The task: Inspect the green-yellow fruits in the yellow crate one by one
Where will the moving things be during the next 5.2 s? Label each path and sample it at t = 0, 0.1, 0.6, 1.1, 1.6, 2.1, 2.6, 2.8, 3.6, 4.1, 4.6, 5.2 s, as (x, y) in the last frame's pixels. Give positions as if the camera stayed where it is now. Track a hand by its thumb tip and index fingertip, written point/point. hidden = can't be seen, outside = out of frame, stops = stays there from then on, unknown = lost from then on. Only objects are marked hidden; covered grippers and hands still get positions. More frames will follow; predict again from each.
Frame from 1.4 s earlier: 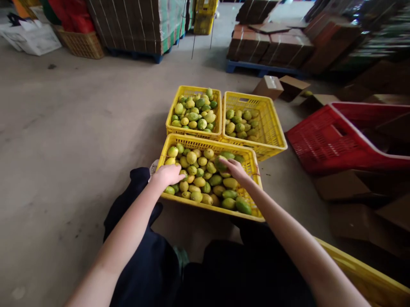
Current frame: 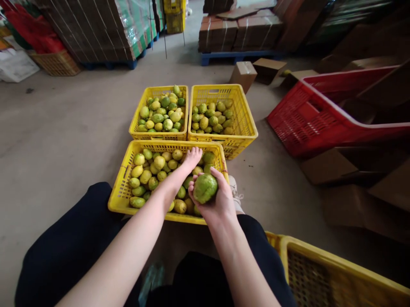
small green-yellow fruit: (205, 188) (205, 187) (197, 179) (172, 188) (164, 174) (165, 175) (165, 188) (163, 196) (166, 185) (172, 177) (161, 171) (146, 169)
large green fruit: hidden hidden (173, 158) (145, 178) (146, 181) (144, 177) (158, 187) (159, 191) (159, 180) (154, 172) (159, 181) (152, 187)
left hand: (196, 154)/(201, 152) (194, 157)/(198, 152) (162, 165)/(162, 153) (128, 161)/(141, 166) (128, 164)/(141, 170) (121, 160)/(137, 168) (139, 178)/(151, 183) (136, 182)/(156, 183) (144, 169)/(152, 171) (136, 167)/(152, 164) (140, 171)/(150, 163) (139, 165)/(143, 165)
right hand: (208, 167)/(203, 171) (209, 167)/(204, 171) (201, 163)/(195, 168) (178, 168)/(168, 174) (166, 167)/(165, 170) (168, 169)/(167, 167) (170, 170)/(163, 181) (172, 182)/(158, 187) (176, 164)/(165, 178) (174, 165)/(171, 167) (154, 171)/(163, 160) (130, 206)/(133, 178)

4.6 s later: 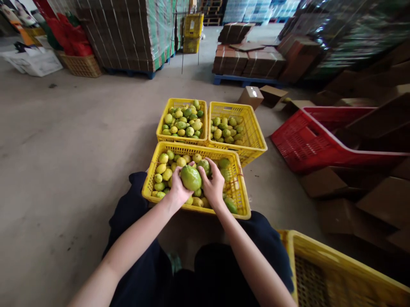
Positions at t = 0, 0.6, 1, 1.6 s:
small green-yellow fruit: (204, 167) (187, 165) (180, 169) (187, 177)
large green fruit: (190, 177) (189, 181) (206, 172) (205, 182)
left hand: (184, 166)/(191, 161) (180, 162)/(186, 162) (174, 157)/(179, 160) (183, 163)/(189, 159)
right hand: (200, 166)/(203, 159) (180, 192)/(186, 169) (193, 179)/(209, 161) (191, 182)/(201, 172)

